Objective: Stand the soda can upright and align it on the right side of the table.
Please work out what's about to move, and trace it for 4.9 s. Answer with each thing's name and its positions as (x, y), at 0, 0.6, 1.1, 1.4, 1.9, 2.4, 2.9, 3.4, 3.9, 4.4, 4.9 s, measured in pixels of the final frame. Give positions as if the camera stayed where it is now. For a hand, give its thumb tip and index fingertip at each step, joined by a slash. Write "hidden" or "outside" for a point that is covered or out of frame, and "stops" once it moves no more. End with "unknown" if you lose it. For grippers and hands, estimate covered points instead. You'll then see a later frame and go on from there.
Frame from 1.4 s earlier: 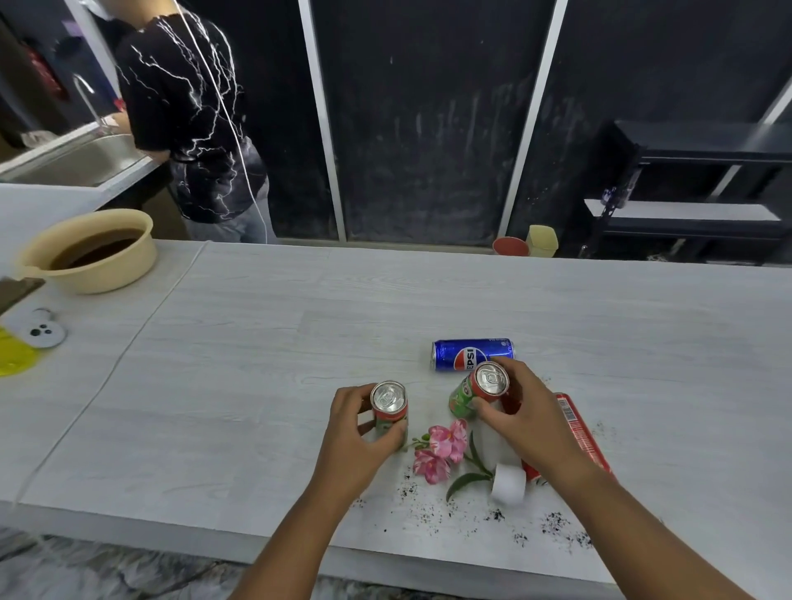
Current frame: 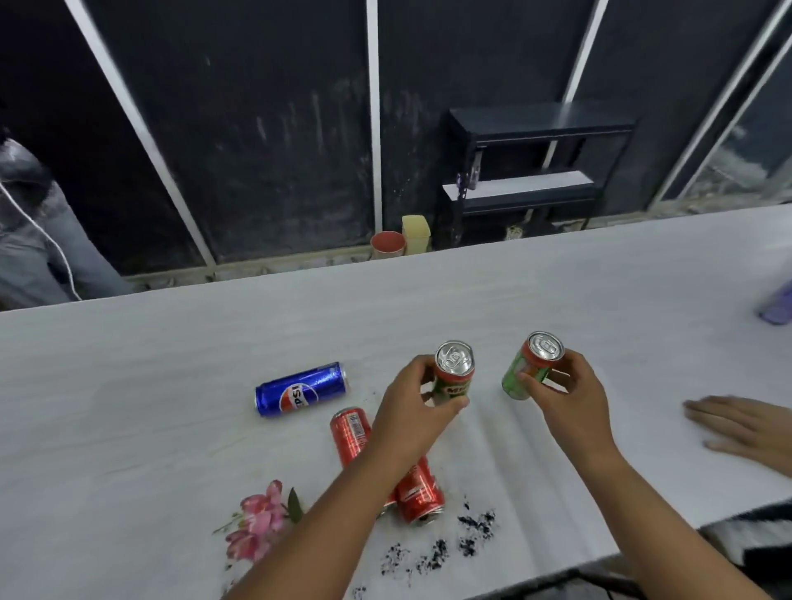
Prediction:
green Milo can: (452, 374) (541, 346) stops
green Milo can: (532, 365) (583, 339) stops
blue Pepsi can: (301, 390) (301, 390) (301, 390) (301, 390) (301, 390) (301, 389) (298, 391) (287, 385) (299, 387) (326, 359) (515, 375)
red Coca-Cola can: (415, 482) (415, 482) (415, 482) (415, 482) (415, 482) (399, 465) (401, 455) (409, 435) (397, 424) (442, 404) (599, 383)
left hand: (467, 400)/(447, 365) (551, 372)/(531, 347) (539, 380)/(510, 341) (466, 381)/(455, 349) (312, 389)/(307, 360) (284, 417)/(271, 379) (284, 415)/(268, 387) (284, 398)/(259, 357) (310, 390)/(286, 350) (340, 372)/(310, 332) (533, 392)/(516, 350)
right hand: (522, 379)/(544, 351) (570, 352)/(593, 328) (569, 371)/(603, 345) (542, 409)/(562, 389) (418, 416)/(425, 394) (397, 473)/(412, 442) (397, 475)/(416, 444) (399, 443)/(428, 403) (380, 440)/(410, 401) (422, 423)/(449, 387) (581, 394)/(602, 371)

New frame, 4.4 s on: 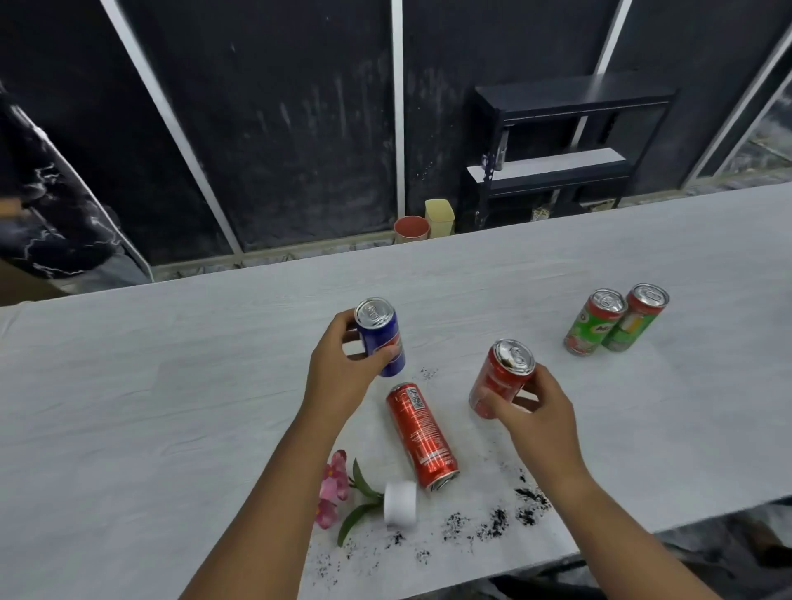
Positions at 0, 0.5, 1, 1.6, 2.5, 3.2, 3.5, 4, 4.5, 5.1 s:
blue Pepsi can: (381, 336) (572, 351) (619, 358) stops
red Coca-Cola can: (501, 379) (657, 359) (667, 354) stops
red Coca-Cola can: (422, 435) (422, 435) (422, 435) (422, 435) (419, 433) (428, 415) (424, 409) (478, 404) (645, 410) (696, 408)
left hand: (396, 349)/(365, 311) (592, 367)/(573, 327) (639, 379)/(614, 331) (515, 377)/(506, 339) (260, 458)/(253, 441) (263, 455)/(256, 444) (263, 454)/(256, 443) (290, 415)/(292, 404) (454, 422)/(448, 398) (453, 428)/(448, 398)
right hand: (483, 397)/(506, 363) (641, 370)/(662, 347) (649, 368)/(668, 345) (615, 423)/(633, 402) (407, 475)/(432, 426) (415, 431)/(440, 379) (408, 427)/(429, 379) (457, 428)/(476, 389) (621, 421)/(653, 393) (664, 422)/(699, 403)

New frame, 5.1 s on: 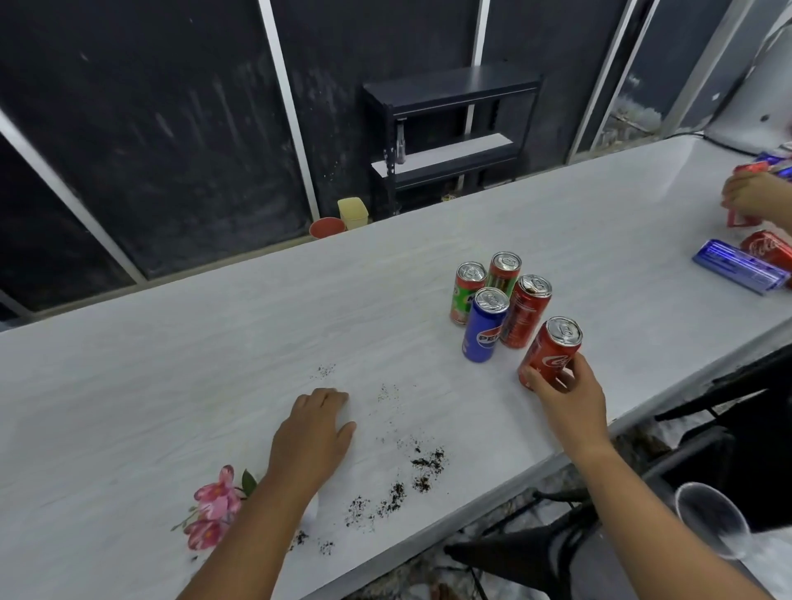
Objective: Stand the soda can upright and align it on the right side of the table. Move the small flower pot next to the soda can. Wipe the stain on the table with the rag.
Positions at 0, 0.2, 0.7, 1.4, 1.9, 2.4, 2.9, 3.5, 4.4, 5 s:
small white pot with pink flowers: (218, 507) (218, 507) (218, 507) (253, 525) (270, 482) (338, 389) (394, 319) (403, 319) stops
left hand: (350, 417)/(344, 389) (350, 417)/(344, 388) (316, 409)/(316, 393) (142, 500)/(148, 474) (143, 499)/(148, 473) (143, 495)/(148, 470) (140, 494)/(144, 468) (142, 496)/(146, 470) (324, 471)/(335, 449) (655, 596)/(676, 590)
right hand: (525, 370)/(552, 348) (519, 392)/(555, 359) (486, 436)/(501, 412) (270, 519)/(276, 469) (280, 481)/(283, 460) (340, 382)/(349, 373) (393, 319)/(403, 312) (404, 346)/(426, 321) (466, 441)/(472, 413) outside

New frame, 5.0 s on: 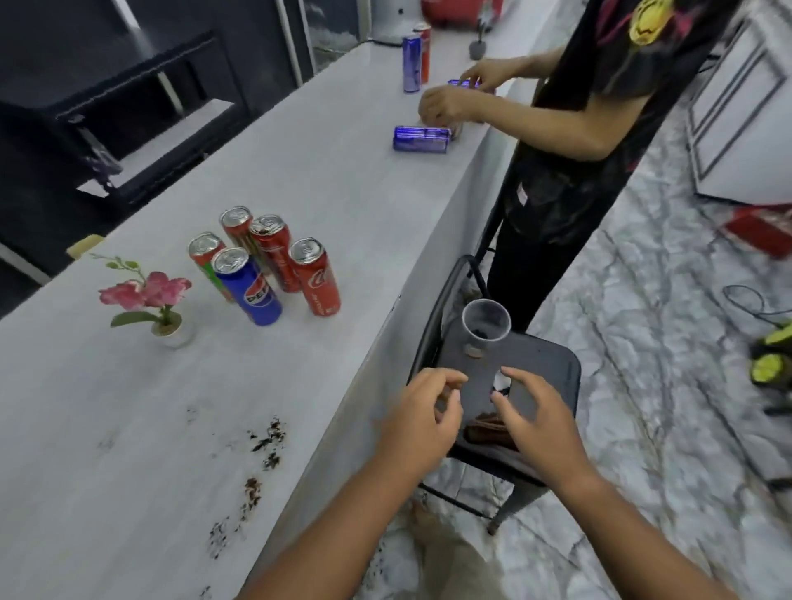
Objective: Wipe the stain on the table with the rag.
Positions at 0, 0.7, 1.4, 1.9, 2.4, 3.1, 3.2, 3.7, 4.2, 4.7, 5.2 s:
brown rag: (488, 430) (514, 435) (443, 411) (231, 494) outside (26, 451) (23, 451) (41, 478) (35, 474) outside (64, 525)
left hand: (459, 396)/(468, 382) (485, 437)/(492, 419) (418, 421)/(421, 409) (208, 511)/(212, 500) outside outside outside outside outside outside outside
right hand: (498, 396)/(502, 373) (529, 449)/(526, 430) (472, 407)/(463, 394) (267, 456)/(256, 445) (87, 547)/(74, 547) (65, 414)/(45, 417) (59, 421)/(33, 418) (61, 463)/(34, 470) (51, 451)/(20, 460) (16, 445)/outside (99, 507)/(68, 514)

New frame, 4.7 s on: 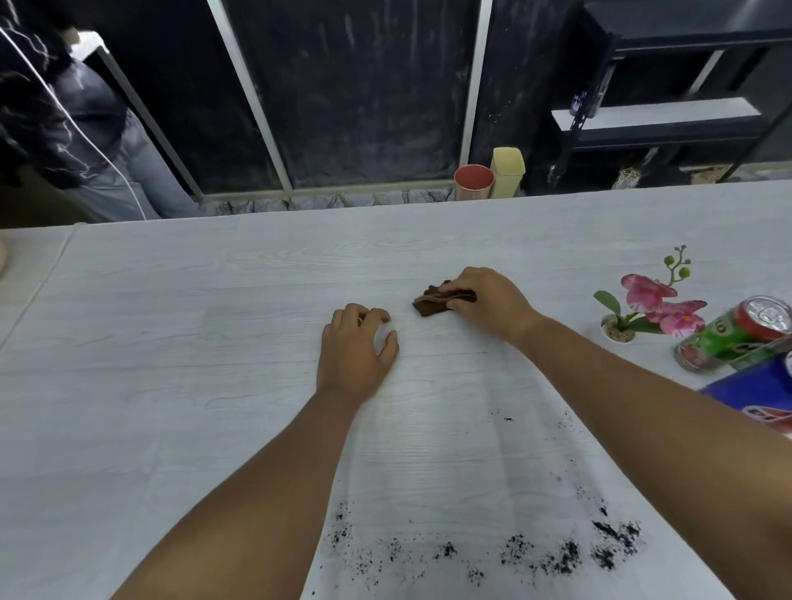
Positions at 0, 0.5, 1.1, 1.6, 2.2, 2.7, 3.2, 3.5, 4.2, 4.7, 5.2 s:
brown rag: (439, 298) (451, 403) (472, 378) (607, 393) (527, 450) (548, 469) (672, 525) (528, 529) (529, 498) (549, 457) (403, 474)
left hand: (388, 333)/(381, 320) (390, 330)/(380, 301) (389, 332)/(379, 304) (325, 394)/(331, 367) (289, 429)/(290, 398) (288, 428)/(290, 398) (287, 428)/(292, 398) (286, 427)/(292, 397) (287, 428)/(293, 398) (264, 448)/(266, 409) (234, 487)/(240, 447)
right hand: (453, 303)/(442, 289) (469, 413)/(453, 395) (492, 388)/(477, 371) (621, 396)/(615, 374) (533, 449)/(529, 427) (563, 467)/(562, 446) (686, 539)/(685, 515) (530, 545)/(528, 517) (543, 521)/(545, 495) (561, 470)/(558, 446) (416, 478)/(403, 457)

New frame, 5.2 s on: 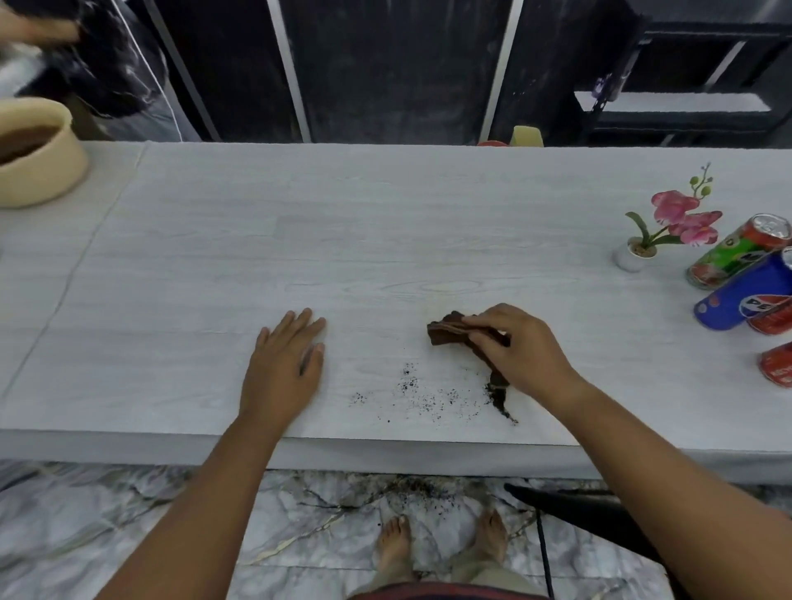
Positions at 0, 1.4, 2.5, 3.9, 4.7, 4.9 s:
brown rag: (464, 335) (319, 347) (391, 337) (393, 354) (451, 348) (410, 288)
left hand: (316, 347)/(319, 319) (321, 354)/(311, 348) (399, 348)/(389, 346) (406, 370)/(394, 364) (446, 354)/(437, 351) (405, 292)/(396, 287)
right hand: (475, 338)/(465, 322) (528, 315)/(519, 299) (535, 313)/(520, 298) stops

